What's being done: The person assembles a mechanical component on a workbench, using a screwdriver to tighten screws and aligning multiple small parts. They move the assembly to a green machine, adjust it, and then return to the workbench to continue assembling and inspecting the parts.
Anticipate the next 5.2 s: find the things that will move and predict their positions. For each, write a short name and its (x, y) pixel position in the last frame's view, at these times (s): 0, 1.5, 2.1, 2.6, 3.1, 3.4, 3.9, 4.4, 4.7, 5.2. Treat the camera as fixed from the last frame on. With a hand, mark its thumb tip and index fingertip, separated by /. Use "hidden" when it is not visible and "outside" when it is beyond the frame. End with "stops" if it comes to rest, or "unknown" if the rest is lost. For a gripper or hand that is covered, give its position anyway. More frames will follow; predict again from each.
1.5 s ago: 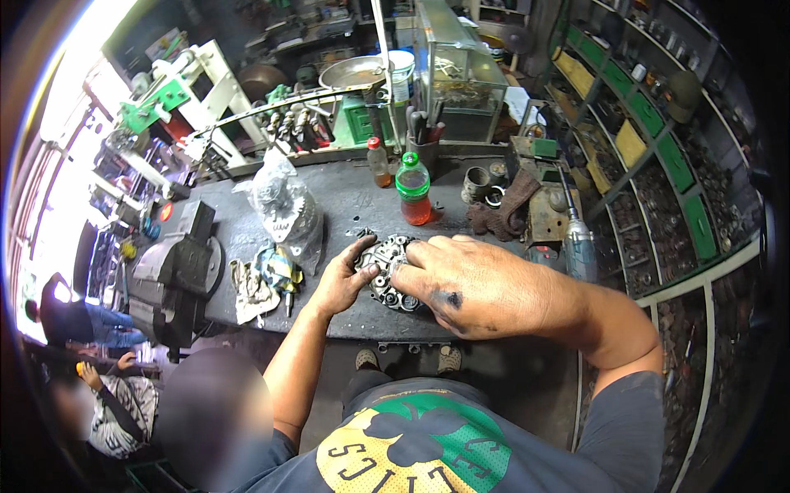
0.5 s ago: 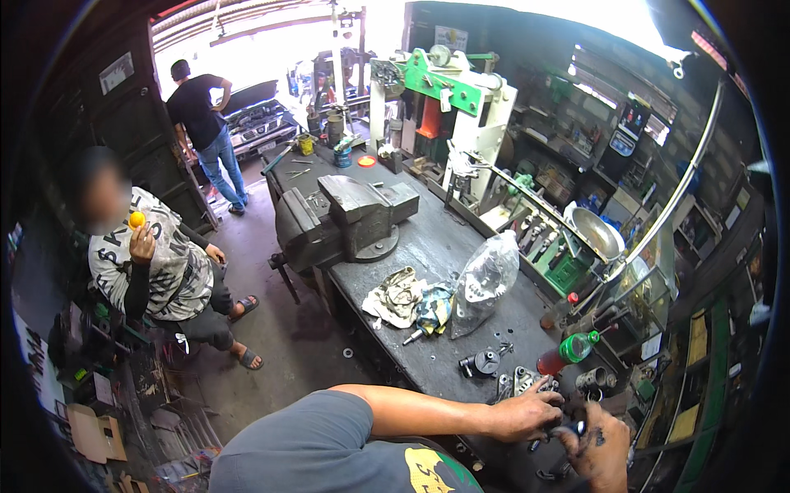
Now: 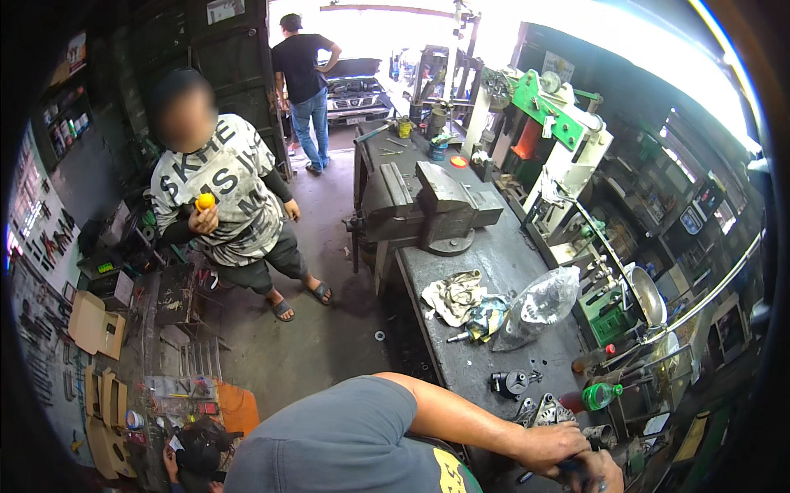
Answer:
large black and blue screwdriver: (570, 468) (565, 460) (559, 454) (567, 458) (573, 464) (572, 464) (577, 461) (574, 464) (572, 460) (576, 487)
left hand: (555, 475)/(583, 455) (548, 468)/(565, 460) (538, 461)/(558, 450) (550, 470)/(572, 459) (551, 475)/(574, 463) (553, 478)/(574, 465) (555, 476)/(578, 458) (547, 480)/(568, 464) (544, 461)/(570, 449) (530, 468)/(541, 465)
right hand: (573, 474)/(581, 457) (562, 469)/(584, 454) (560, 468)/(584, 448) (559, 476)/(581, 450) (562, 480)/(585, 451) (575, 469)/(592, 446) (575, 468)/(587, 449) (580, 468)/(589, 450) (580, 465)/(589, 450) outside/(606, 486)

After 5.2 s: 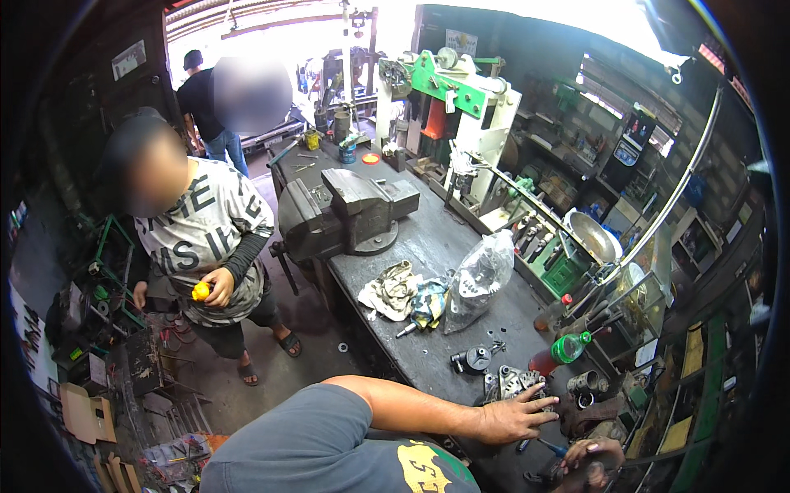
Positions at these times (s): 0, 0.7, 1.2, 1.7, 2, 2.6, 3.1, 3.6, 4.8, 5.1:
large black and blue screwdriver: (563, 454) (575, 492) (568, 470) (561, 484) (560, 479) (556, 473) (571, 459) (581, 429) (569, 424) (566, 430)
left hand: (521, 439)/(532, 433) (523, 446)/(528, 440) (517, 434)/(516, 427) (510, 439)/(509, 431) (527, 426)/(535, 421) (493, 336)/(490, 332) (527, 357)/(527, 347) (525, 359)/(529, 347) (487, 429)/(519, 374) (486, 429)/(519, 373)
right hand: (594, 468)/(597, 445) (592, 490)/(594, 472) (566, 472)/(566, 457) (569, 477)/(568, 463) (574, 475)/(572, 461) (579, 469)/(578, 457) (597, 458)/(601, 446) (600, 414)/(602, 402) (579, 419)/(575, 410) (575, 426)/(571, 416)

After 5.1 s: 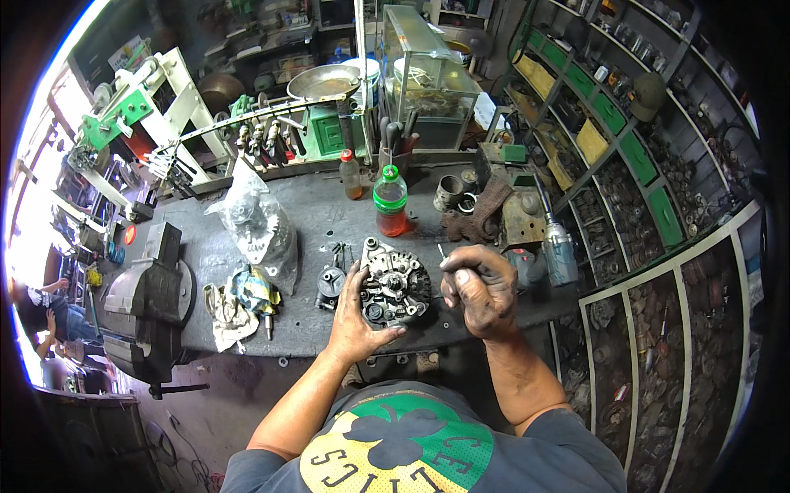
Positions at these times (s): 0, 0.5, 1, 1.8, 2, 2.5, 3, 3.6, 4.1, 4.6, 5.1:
silver alternator: (394, 287) (401, 281) (400, 278) (388, 266) stops
large black and blue screwdriver: (451, 291) (445, 283) (439, 305) (450, 283) (455, 279) (442, 288) (428, 288) (429, 288) (433, 294) (423, 295) (425, 294)
left hand: (401, 332)/(362, 268) (412, 325)/(374, 267) (401, 316)/(376, 251) (456, 295)/(448, 260) (452, 292)/(450, 262) (439, 309)/(440, 284) (436, 300)/(436, 270) (436, 305)/(434, 283) (435, 312)/(431, 288) (434, 307)/(436, 284) (431, 313)/(432, 282)
right hand: (455, 278)/(439, 273) (448, 258)/(451, 257) (460, 289)/(443, 282) (455, 299)/(425, 277) (449, 297)/(431, 262) (440, 315)/(425, 277) (434, 310)/(436, 268) (437, 308)/(420, 270) (436, 311)/(421, 274) stops

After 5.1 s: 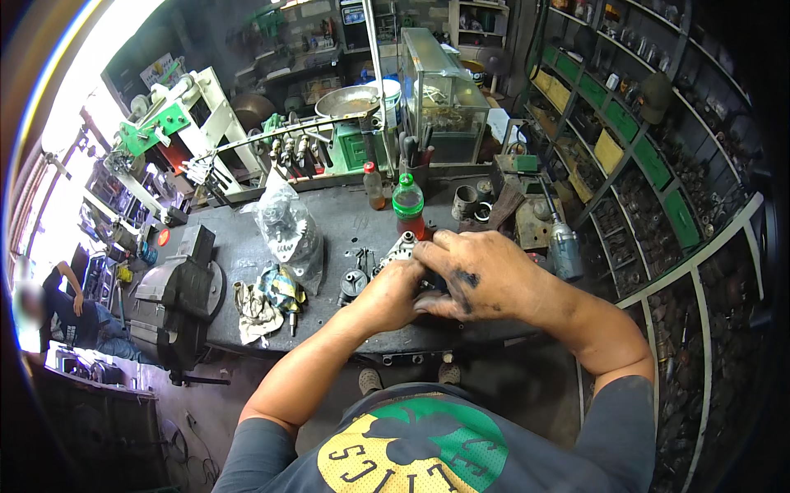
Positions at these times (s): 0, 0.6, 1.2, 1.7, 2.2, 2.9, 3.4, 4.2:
silver alternator: (402, 258) (402, 258) (402, 258) (405, 275) (409, 276) (417, 274) stops
large black and blue screwdriver: (433, 282) (437, 286) (445, 284) (465, 295) (509, 308) (463, 300) stops
left hand: (440, 303)/(443, 275) (445, 306)/(445, 278) (433, 299)/(435, 268) (445, 311)/(444, 301) (447, 307)/(444, 301) (420, 279)/(395, 247) stops
right hand: (440, 299)/(430, 261) (435, 295)/(436, 260) (437, 291)/(426, 268) (506, 273)/(476, 258) (497, 292)/(491, 283) (453, 307)/(459, 302) stops

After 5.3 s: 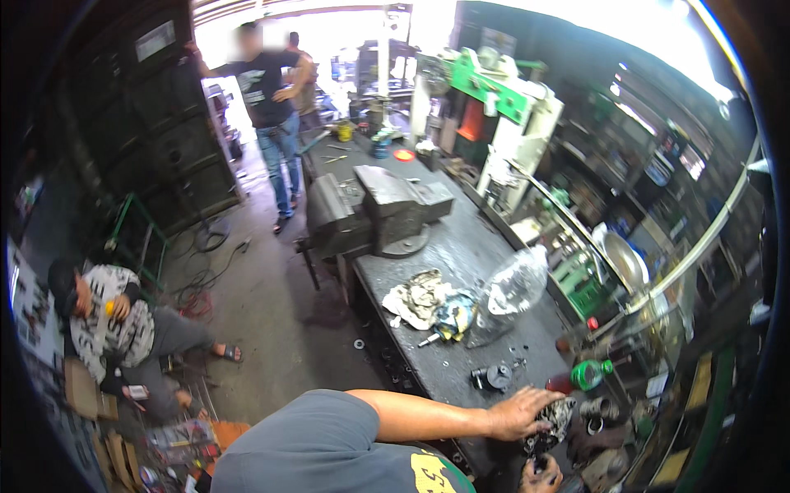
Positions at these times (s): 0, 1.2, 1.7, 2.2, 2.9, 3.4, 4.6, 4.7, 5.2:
large black and blue screwdriver: (541, 463) hidden (572, 453) outside (608, 451) (589, 453) (580, 443) (574, 454) (571, 448)
left hand: (546, 426)/(561, 393) (525, 427)/(542, 388) (524, 421)/(536, 410) (513, 365)/(517, 355) (512, 399)/(518, 385) (524, 425)/(536, 376) (493, 438)/(537, 383) (497, 442)/(541, 386) (533, 456)/(562, 442)
right hand: (530, 463)/(544, 461) (549, 444)/(555, 438) (556, 439)/(559, 430) outside (632, 439)/(633, 429) (611, 431)/(611, 423) (577, 438)/(581, 420) (579, 440)/(587, 431) (554, 472)/(573, 439)

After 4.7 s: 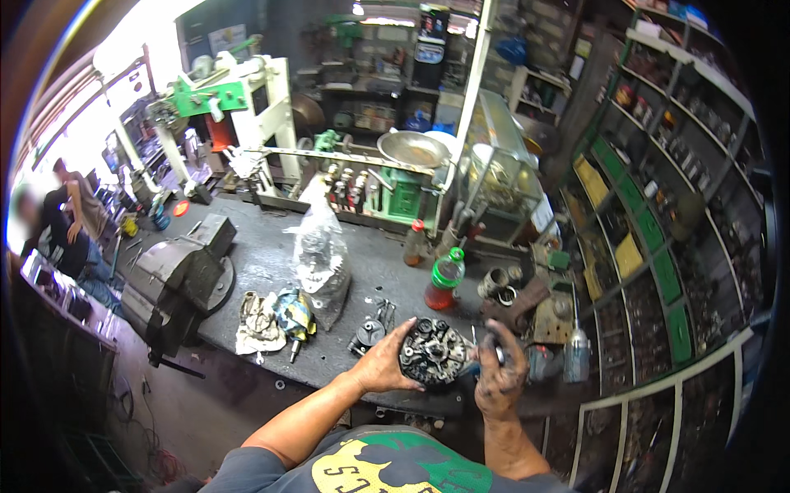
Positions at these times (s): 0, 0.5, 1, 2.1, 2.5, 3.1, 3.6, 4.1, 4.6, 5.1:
large black and blue screwdriver: (485, 361) (469, 364) (474, 370) (471, 351) (465, 358) (471, 352) (478, 361) (477, 356) (510, 407) (474, 351)
left hand: (418, 389)/(409, 317) (454, 383)/(469, 353) (461, 377)/(463, 356) (469, 370)/(473, 344) (473, 374)/(477, 349) (470, 372)/(470, 347) (463, 382)/(466, 359) (460, 366)/(467, 337) (455, 370)/(465, 352) (458, 369)/(456, 362)
right hand: (476, 348)/(478, 332) (477, 392)/(460, 358) (475, 384)/(474, 353) (472, 371)/(474, 331) (475, 376)/(475, 338) (476, 374)/(478, 336) (476, 379)/(488, 347) (461, 366)/(469, 333) (488, 414)/(475, 385) (469, 353)/(482, 333)

